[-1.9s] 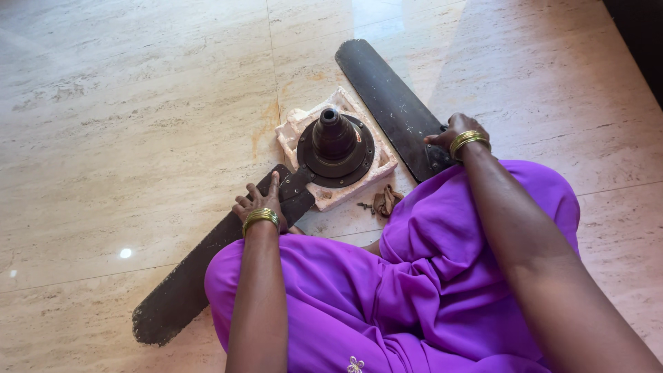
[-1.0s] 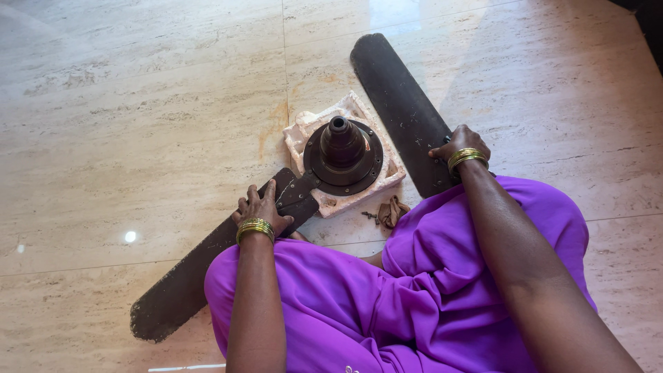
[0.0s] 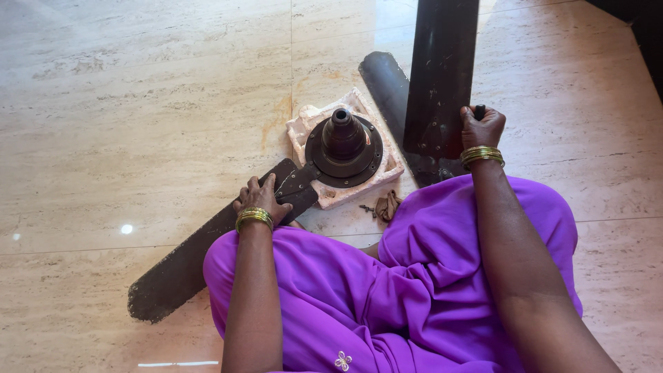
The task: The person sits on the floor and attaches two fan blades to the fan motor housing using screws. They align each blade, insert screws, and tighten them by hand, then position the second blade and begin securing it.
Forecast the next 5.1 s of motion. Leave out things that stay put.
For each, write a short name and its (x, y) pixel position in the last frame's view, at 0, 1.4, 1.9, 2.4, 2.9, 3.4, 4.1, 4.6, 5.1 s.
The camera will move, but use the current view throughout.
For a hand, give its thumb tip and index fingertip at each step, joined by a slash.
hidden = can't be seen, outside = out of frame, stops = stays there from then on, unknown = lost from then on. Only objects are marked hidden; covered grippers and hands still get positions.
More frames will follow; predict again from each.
dark fan blade with mounting bracket: (443, 57) (208, 108) (191, 157) (171, 140) (142, 88) (182, 54) (170, 49) (284, 55) (411, 79)
small black-handled screwdriver: (479, 112) (382, 168) (357, 207) (354, 209) (352, 207) (375, 160) (394, 122) (396, 130) hidden
left hand: (291, 210)/(272, 175) (257, 166)/(258, 164) (225, 177)/(229, 175) (200, 152)/(208, 155) (179, 99)/(185, 103) (210, 65)/(205, 71) (176, 71)/(186, 83) (256, 53)/(256, 50) (368, 115)/(364, 111)
right hand: (461, 106)/(464, 110) (372, 173)/(375, 170) (363, 203)/(363, 203) (362, 205)/(360, 204) (350, 210)/(348, 207) (360, 163)/(360, 160) (378, 121)/(379, 117) (393, 97)/(381, 108) (401, 121)/(391, 113)

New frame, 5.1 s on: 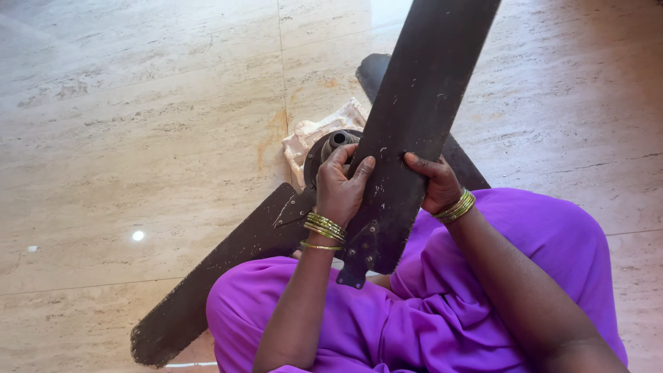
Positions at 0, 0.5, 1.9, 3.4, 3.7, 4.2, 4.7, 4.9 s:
dark fan blade with mounting bracket: (420, 109) (399, 127) (400, 182) (402, 199) (402, 193) (466, 128) (567, 125) (571, 126)
small black-handled screwdriver: hidden hidden (451, 166) (390, 186) (381, 180) (329, 166) (322, 195) (324, 200)
left hand: (373, 155)/(367, 147) (340, 185)/(350, 189) (377, 196)/(378, 212) (387, 201)/(381, 197) (381, 198)/(374, 197) (338, 187)/(339, 178) (349, 192)/(343, 192) (349, 190)/(343, 191)
right hand: (410, 155)/(398, 143) (410, 171)/(390, 166) (432, 166)/(436, 163) (387, 173)/(396, 166) (416, 162)/(442, 154) (488, 132)/(491, 130) (549, 140)/(563, 140) (559, 145)/(574, 144)

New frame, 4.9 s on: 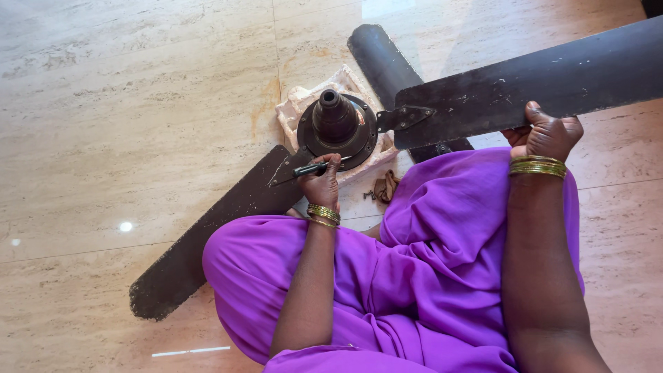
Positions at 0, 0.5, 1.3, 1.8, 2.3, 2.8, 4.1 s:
dark fan blade with mounting bracket: (539, 83) (528, 91) (525, 100) (524, 101) (521, 102) (520, 97) (534, 156)
small black-handled screwdriver: (316, 167) (342, 167) (341, 169) (349, 191) (330, 199) stops
left hand: (339, 156)/(334, 157) (362, 170)/(357, 173) (360, 171)/(352, 173) (329, 190)/(330, 191) (360, 191)/(363, 192) stops
right hand: (529, 101)/(542, 100) (526, 104)/(538, 106) (519, 113)/(539, 119) (518, 113)/(540, 121) (515, 116)/(532, 118) (507, 118)/(519, 116) (518, 162)/(527, 176)

